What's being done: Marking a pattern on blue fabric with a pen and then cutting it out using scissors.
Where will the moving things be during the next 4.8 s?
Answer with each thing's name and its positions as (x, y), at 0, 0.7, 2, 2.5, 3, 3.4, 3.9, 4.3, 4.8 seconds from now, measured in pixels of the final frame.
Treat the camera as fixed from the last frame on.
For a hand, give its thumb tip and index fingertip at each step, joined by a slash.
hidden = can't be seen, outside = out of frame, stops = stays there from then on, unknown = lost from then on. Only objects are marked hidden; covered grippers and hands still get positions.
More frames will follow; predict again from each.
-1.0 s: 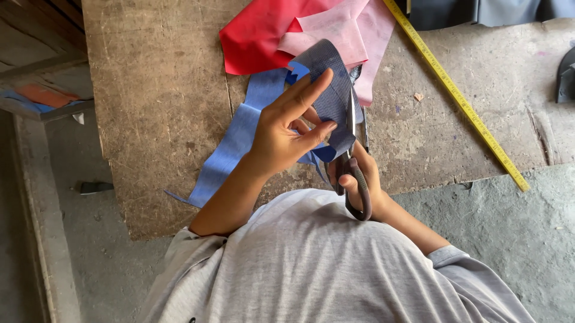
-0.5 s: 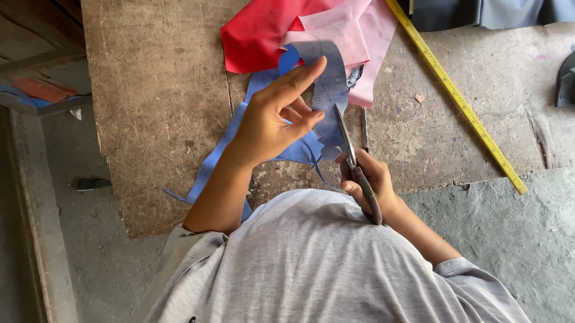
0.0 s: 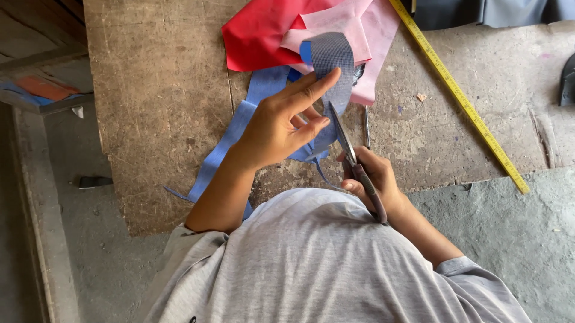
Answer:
large metal scissors: (354, 161) (352, 158) (352, 161) (354, 148) (403, 121) (385, 110) (375, 124) (363, 145) (414, 130)
blue leaf-shaped fabric cutout: (334, 90) (333, 88) (332, 87) (336, 92) (334, 116) (338, 137) (332, 141) (329, 145) (383, 137)
left hand: (327, 125)/(335, 76) (330, 109)/(319, 68) (331, 130)/(337, 75) (346, 115)/(327, 82) (329, 109)/(307, 81) (338, 129)/(350, 126) (327, 142)/(333, 129) (327, 144)/(330, 137) (375, 136)/(375, 134)
right hand: (344, 185)/(340, 162) (343, 182)/(334, 155) (343, 187)/(336, 161) (345, 177)/(329, 161) (384, 133)/(377, 112) (347, 133)/(367, 100) (338, 140)/(359, 113) (332, 149)/(351, 127) (387, 138)/(397, 113)

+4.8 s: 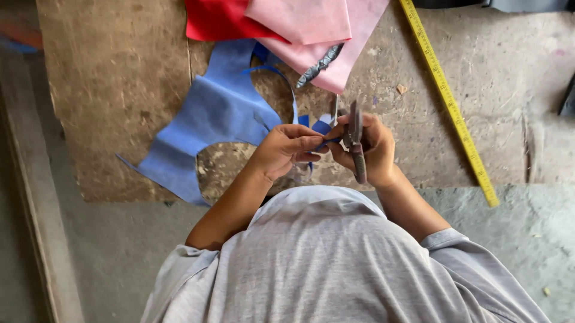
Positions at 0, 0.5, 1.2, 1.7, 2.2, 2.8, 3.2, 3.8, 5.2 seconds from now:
large metal scissors: (356, 140) (342, 154) (317, 137) (345, 128) (379, 121) (361, 113) (351, 113) (319, 134) (362, 96)
blue leaf-shaped fabric cutout: (325, 142) (296, 102) (279, 89) (318, 113) (277, 96) (313, 126) (311, 130) (270, 85) (319, 107)
left hand: (319, 140)/(321, 137) (321, 116)/(311, 108) (292, 101)/(259, 56) (319, 121)/(311, 108) (272, 101)/(264, 76) (315, 135)/(316, 109) (311, 131)/(319, 120) (294, 107)/(287, 94) (324, 118)/(320, 105)
right hand: (329, 145)/(339, 120) (333, 168)/(327, 142) (303, 155)/(306, 136) (330, 140)/(323, 126) (341, 130)/(370, 106) (322, 128)/(346, 96) (322, 127)/(336, 98) (309, 147)/(306, 122) (331, 108)/(345, 88)

